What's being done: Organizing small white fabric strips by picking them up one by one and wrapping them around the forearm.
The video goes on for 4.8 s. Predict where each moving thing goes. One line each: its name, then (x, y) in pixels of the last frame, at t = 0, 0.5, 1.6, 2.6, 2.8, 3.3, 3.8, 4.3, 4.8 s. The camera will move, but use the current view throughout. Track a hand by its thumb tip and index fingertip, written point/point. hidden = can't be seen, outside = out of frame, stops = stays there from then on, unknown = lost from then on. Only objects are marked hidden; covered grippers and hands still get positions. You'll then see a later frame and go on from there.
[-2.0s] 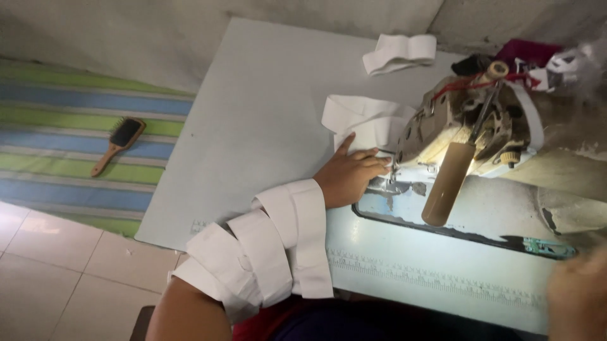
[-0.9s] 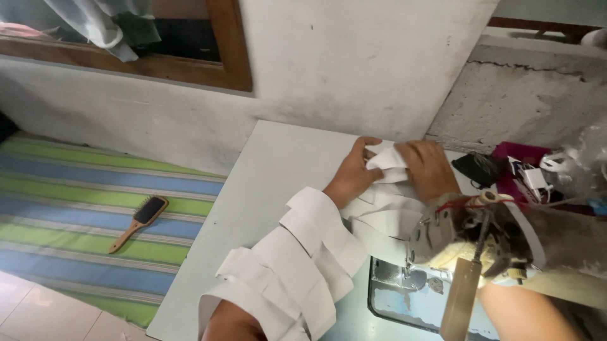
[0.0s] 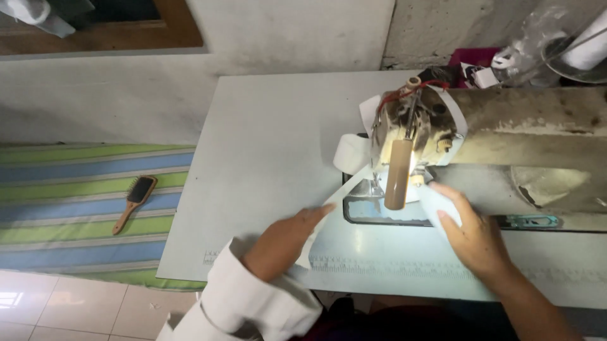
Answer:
white fabric strip: (349, 188) (358, 203) (364, 185) (367, 182) (373, 185) (371, 190) (337, 159) stops
turquoise thread snips: (526, 222) (526, 222) (526, 222) (526, 222) (526, 222) (526, 222) (526, 222) (526, 222) (460, 218)
left hand: (312, 235)/(335, 206) (338, 259)/(325, 264) (357, 209)/(369, 204) (353, 201)/(368, 197) (345, 200)/(371, 196) (345, 202)/(371, 199) (344, 188)/(365, 185) (345, 187)/(365, 180) (353, 187)/(354, 171)
right hand: (444, 213)/(435, 186) (380, 263)/(384, 274) (379, 190)/(383, 195) (420, 184)/(427, 187) (496, 192)/(493, 188) outside (603, 255)/(604, 250) (533, 236)/(527, 215) (468, 234)/(468, 223)

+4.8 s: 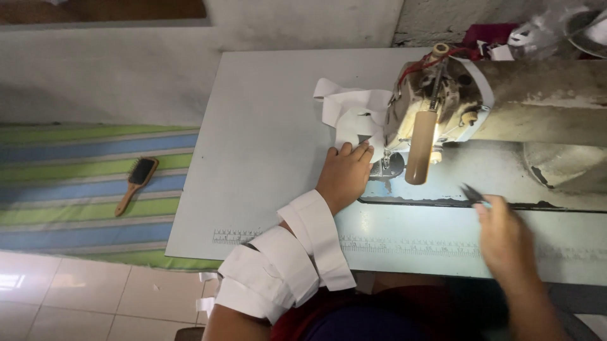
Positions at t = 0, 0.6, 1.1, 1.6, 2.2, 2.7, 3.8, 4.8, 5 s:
white fabric strip: (360, 131) (352, 162) (330, 205) (313, 219) (296, 220) (302, 227) (302, 272) (276, 254) (285, 261)
white fabric strip: (345, 108) (345, 108) (345, 108) (345, 108) (345, 108) (345, 108) (345, 108) (326, 195) (327, 211)
turquoise thread snips: (476, 197) (384, 178) (356, 225) (346, 214) (328, 214) (331, 217) (325, 242) (348, 196) (342, 189)
left hand: (369, 165)/(371, 149) (368, 179)/(363, 174) (305, 237)/(323, 223) (297, 221)/(304, 234) (281, 221)/(292, 231) (291, 233)/(300, 239) (287, 280)/(296, 277) (319, 191)/(318, 178) (329, 206)/(325, 183)
right hand: (484, 212)/(484, 203) (385, 178)/(397, 180) (369, 218)/(349, 200) (342, 225)/(349, 219) (330, 225)/(334, 219) (312, 227)/(323, 212) (302, 256)/(302, 264) (340, 209)/(332, 208) (343, 195)/(343, 187)

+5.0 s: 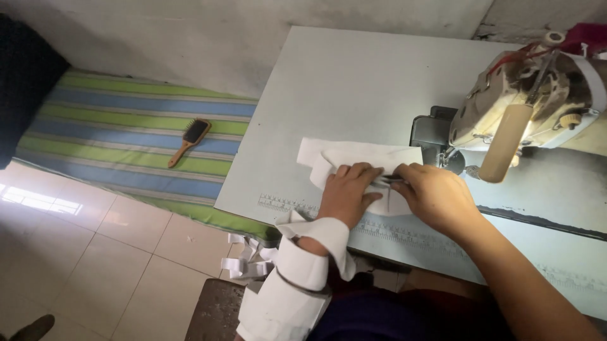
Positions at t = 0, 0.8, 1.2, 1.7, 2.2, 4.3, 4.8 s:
white fabric strip: (324, 237) (315, 241) (297, 273) hidden hidden hidden hidden
white fabric strip: (379, 196) (373, 194) (377, 192) (374, 282) hidden hidden hidden
turquoise thread snips: (393, 179) (375, 185) (383, 192) (485, 215) outside stops
left hand: (379, 192)/(379, 169) (379, 203)/(365, 168) (339, 224)/(344, 221) (287, 195)/(277, 141) (375, 166)/(371, 160) unknown
right hand: (397, 184)/(398, 176) (395, 186)/(388, 189) (383, 208)/(390, 191) (376, 303)/(359, 291) outside outside (593, 66)/(589, 66)

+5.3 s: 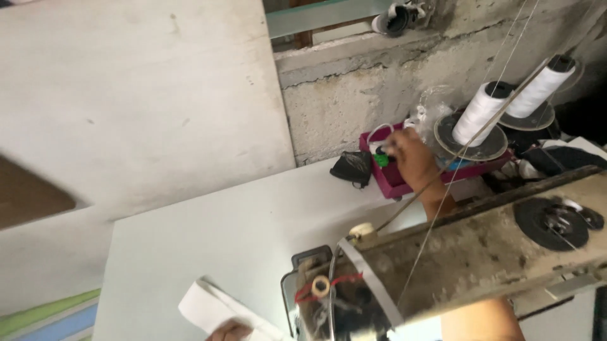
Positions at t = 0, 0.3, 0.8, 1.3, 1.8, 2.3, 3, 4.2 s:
white fabric strip: (228, 314) (244, 336) outside outside outside outside outside outside
white charger with cable: (394, 137) (400, 169) (400, 169) (400, 169) (400, 169) (400, 169) (400, 169) hidden
left hand: (268, 333)/(253, 329) outside/(248, 339) outside outside outside outside outside outside
right hand: (385, 149)/(386, 145) (371, 199)/(368, 185) outside outside outside outside outside outside

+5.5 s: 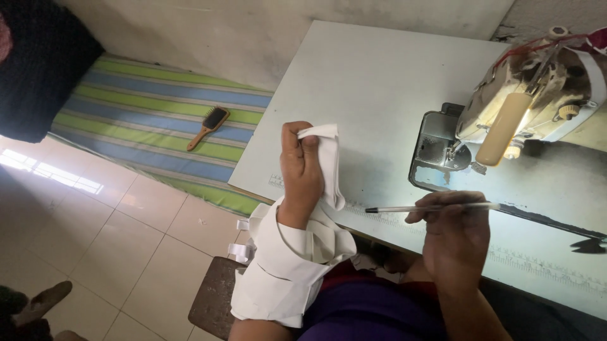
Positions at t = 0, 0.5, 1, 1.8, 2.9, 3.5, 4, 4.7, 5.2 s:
white fabric strip: (329, 165) (377, 217) (361, 222) (358, 217) (343, 227) (344, 204) (347, 184) (355, 193) (348, 196)
ballpoint pen: (432, 207) (411, 213) (397, 231) (387, 217) (421, 252) (392, 211) (474, 254) (386, 262) (400, 244)
left hand: (308, 135)/(314, 135) (383, 187)/(390, 190) (373, 178)/(374, 190) (367, 181)/(366, 189) (351, 188)/(357, 185) (341, 167)/(342, 172) (329, 155)/(335, 156) (337, 167)/(344, 167) (330, 172)/(337, 175)
right hand: (452, 203)/(441, 202) (411, 204)/(395, 192) (390, 219)/(396, 210) (387, 220)/(391, 218) (410, 250)/(420, 248) (412, 238)/(411, 216) (424, 245)/(415, 237) (367, 253)/(362, 245) (381, 234)/(373, 232)

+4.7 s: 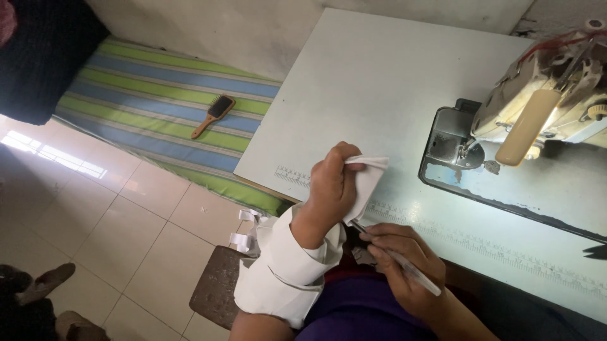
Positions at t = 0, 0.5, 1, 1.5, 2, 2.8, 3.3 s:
white fabric strip: (366, 186) (359, 189) (348, 183) (352, 184) (367, 186) (369, 183) (374, 195)
ballpoint pen: (396, 258) (412, 240) (444, 271) (437, 279) (428, 266) (411, 220) (448, 247)
left hand: (349, 159)/(357, 159) (342, 163)/(349, 167) (331, 153)/(337, 151) (335, 152)/(339, 154) (356, 160)/(363, 159) (351, 160)/(356, 165) (374, 154)/(372, 147)
right hand: (377, 248)/(372, 239) (392, 229)/(384, 227) (429, 263)/(426, 256) (433, 279)/(430, 271) (412, 252)/(410, 247) (393, 212)/(389, 212) (435, 243)/(446, 240)

